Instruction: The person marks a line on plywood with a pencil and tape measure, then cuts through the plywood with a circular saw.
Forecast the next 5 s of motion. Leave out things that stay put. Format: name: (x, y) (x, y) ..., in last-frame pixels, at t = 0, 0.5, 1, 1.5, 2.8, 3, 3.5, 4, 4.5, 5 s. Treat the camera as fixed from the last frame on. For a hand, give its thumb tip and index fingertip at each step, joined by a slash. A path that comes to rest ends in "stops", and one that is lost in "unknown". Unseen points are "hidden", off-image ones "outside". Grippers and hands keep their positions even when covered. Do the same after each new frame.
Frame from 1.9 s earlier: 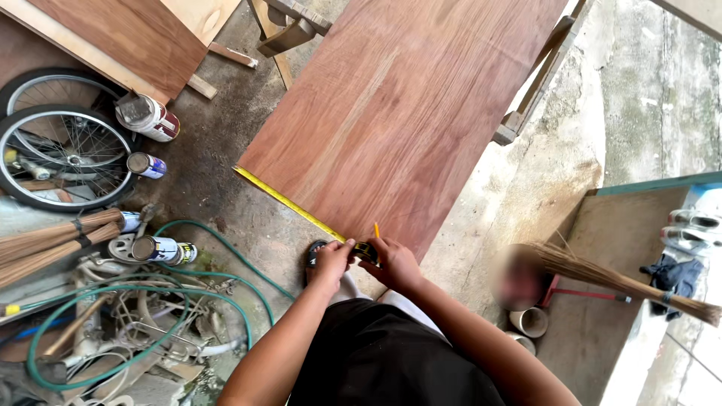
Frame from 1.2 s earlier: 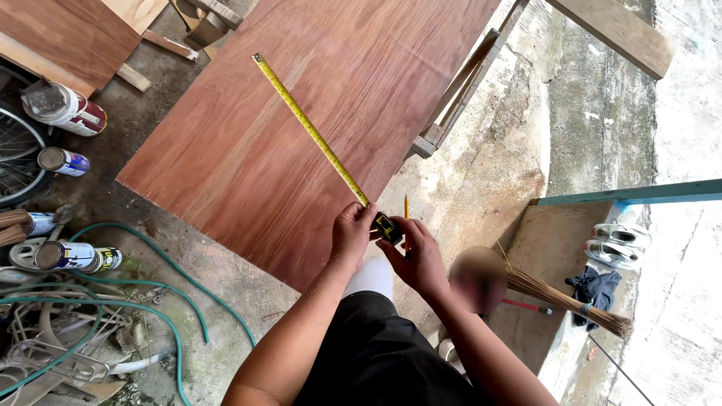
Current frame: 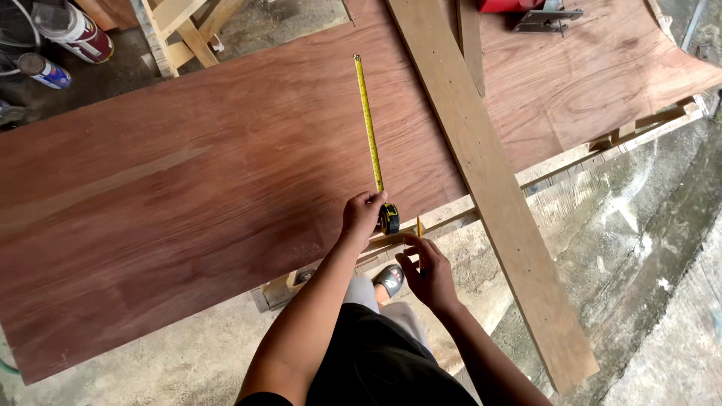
yellow and black tape measure: (389, 219) (390, 157) (405, 163) (416, 161) (434, 189) stops
orange pencil: (420, 230) (457, 187) (452, 152) (461, 130) (437, 128) (434, 127) (437, 121) (434, 115) (420, 110) (409, 100)
left hand: (387, 192)/(387, 202) (391, 132)/(389, 141) (401, 139)/(401, 145) (410, 138)/(409, 143) (421, 170)/(421, 181) stops
right hand: (398, 255)/(405, 236) (441, 208)/(444, 192) (438, 168)/(438, 155) (448, 145)/(446, 131) (433, 109)/(417, 109) (432, 98)/(422, 108) (464, 80)/(425, 110) (428, 108)/(420, 108) (407, 102)/(407, 100) (400, 95)/(399, 91)

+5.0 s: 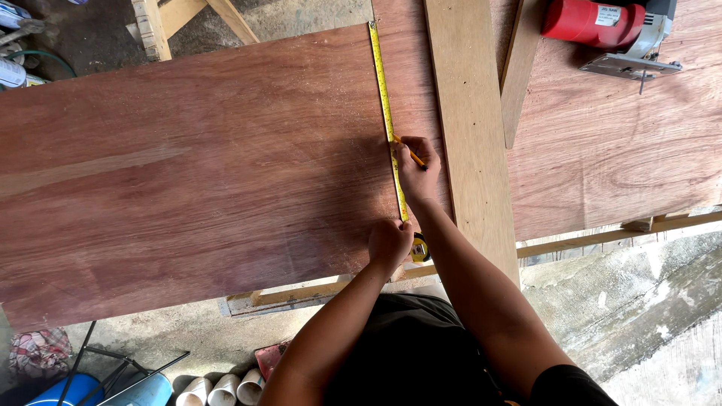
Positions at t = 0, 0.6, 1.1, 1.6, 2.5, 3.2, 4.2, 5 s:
yellow and black tape measure: (419, 248) (416, 251) hidden hidden hidden hidden (415, 241) (381, 292)
orange pencil: (411, 152) (409, 178) (405, 181) (402, 181) (403, 179) (403, 182) (433, 198) (391, 287)
left hand: (411, 225)/(407, 229) (406, 236)/(406, 245) (407, 241)/(407, 248) (408, 241)/(409, 248) (411, 239)/(413, 244) (411, 237)/(415, 242) (407, 219)/(408, 230) (295, 221)/(302, 221)
right hand: (401, 144)/(402, 138) (404, 166)/(403, 161) (400, 170)/(399, 166) (399, 172)/(398, 168) (396, 168)/(392, 165) (400, 170)/(399, 166) (425, 184)/(418, 182) (374, 300)/(374, 282)

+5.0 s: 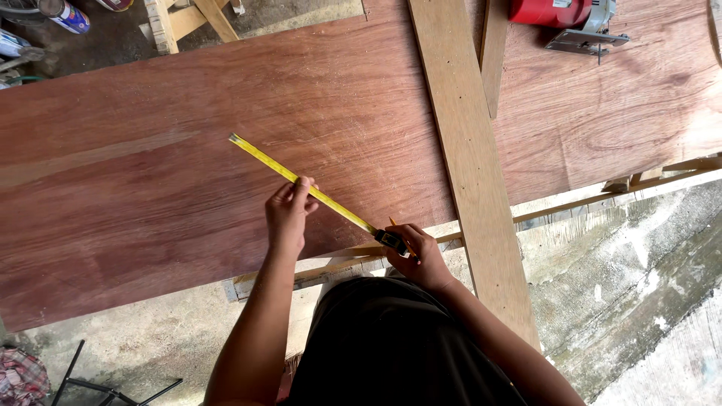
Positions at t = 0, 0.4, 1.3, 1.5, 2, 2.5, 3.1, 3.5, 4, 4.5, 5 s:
yellow and black tape measure: (391, 240) (405, 276) (419, 330) (419, 334) (420, 334) (415, 333) (402, 331) (401, 334) (398, 364) (307, 383) (133, 377)
orange pencil: (400, 235) (421, 278) (438, 330) (436, 333) (437, 334) (431, 331) (418, 337) (416, 338) (388, 342) (302, 368) (111, 381)
left hand: (307, 177)/(312, 181) (376, 256)/(374, 262) (405, 320)/(408, 326) (406, 327)/(411, 334) (406, 325)/(409, 327) (402, 325)/(405, 327) (388, 321)/(392, 324) (393, 324)/(394, 328) (395, 354)/(393, 348) (302, 365)/(308, 385) (140, 363)/(154, 335)
right hand: (385, 249)/(385, 231) (403, 290)/(402, 273) (421, 342)/(420, 328) (417, 347)/(417, 333) (419, 347)/(419, 332) (415, 345)/(414, 329) (400, 349)/(398, 333) (397, 353)/(395, 337) (381, 379)/(380, 355) (305, 402)/(297, 380) outside/(92, 390)

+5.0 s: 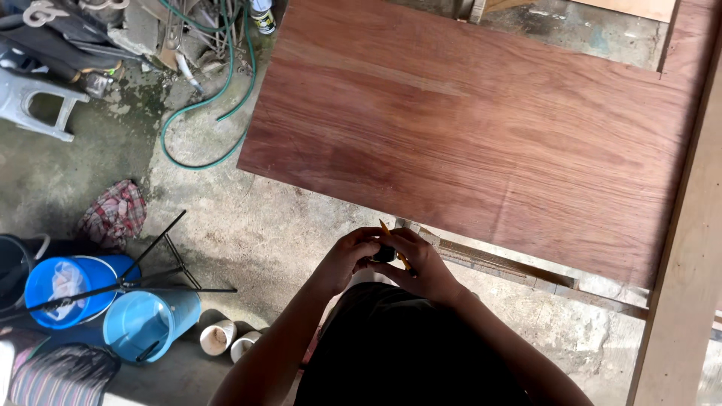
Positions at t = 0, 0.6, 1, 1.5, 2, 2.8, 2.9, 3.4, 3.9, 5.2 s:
yellow and black tape measure: (382, 251) (420, 258) (461, 271) (550, 300) (560, 298) (554, 308) (550, 308) (589, 314) (569, 318) (361, 263)
orange pencil: (394, 242) (446, 238) (543, 256) (651, 285) (660, 298) (674, 309) (714, 333) outside outside (458, 225)
left hand: (381, 245)/(384, 230) (434, 243)/(441, 244) (500, 258)/(496, 259) (585, 285)/(576, 292) (597, 284)/(590, 289) (589, 292)/(581, 298) (586, 292)/(577, 298) (625, 308)/(617, 312) (598, 311)/(589, 315) (385, 238)/(392, 241)
right hand: (373, 266)/(374, 241) (433, 250)/(433, 233) (526, 260)/(521, 249) (630, 291)/(628, 280) (639, 299)/(639, 288) (642, 304)/(652, 294) (669, 318)/(698, 317) (669, 344)/(721, 353) (658, 341)/outside (450, 232)/(452, 207)

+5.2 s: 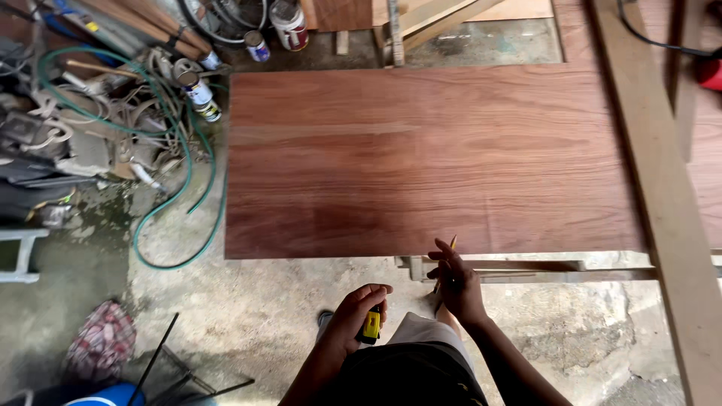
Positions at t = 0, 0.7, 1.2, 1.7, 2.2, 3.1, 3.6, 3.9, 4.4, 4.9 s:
yellow and black tape measure: (370, 325) (107, 244) (2, 179) outside outside outside outside outside outside outside
orange pencil: (448, 257) (150, 192) (48, 135) outside outside outside outside outside outside hidden
left hand: (385, 292)/(393, 293) (108, 226)/(127, 225) outside/(27, 171) outside outside outside outside outside outside outside
right hand: (443, 265)/(437, 242) (146, 201)/(142, 194) (42, 140)/(45, 135) outside outside outside outside outside outside outside

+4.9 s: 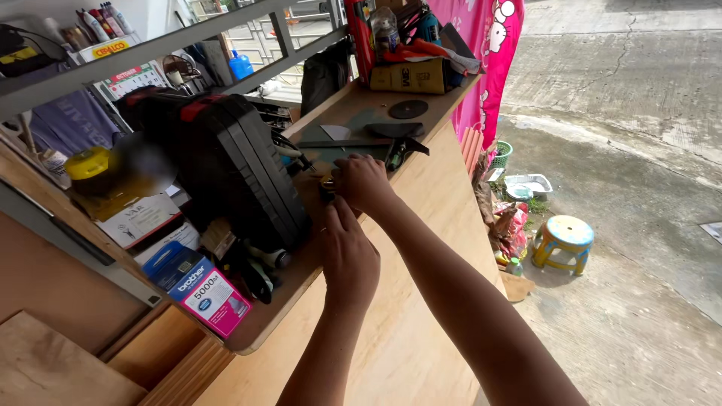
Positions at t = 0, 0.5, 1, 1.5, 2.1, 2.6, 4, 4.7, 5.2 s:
left hand: (356, 235)/(340, 203) outside outside outside outside outside outside outside outside
right hand: (337, 184)/(340, 173) outside unknown

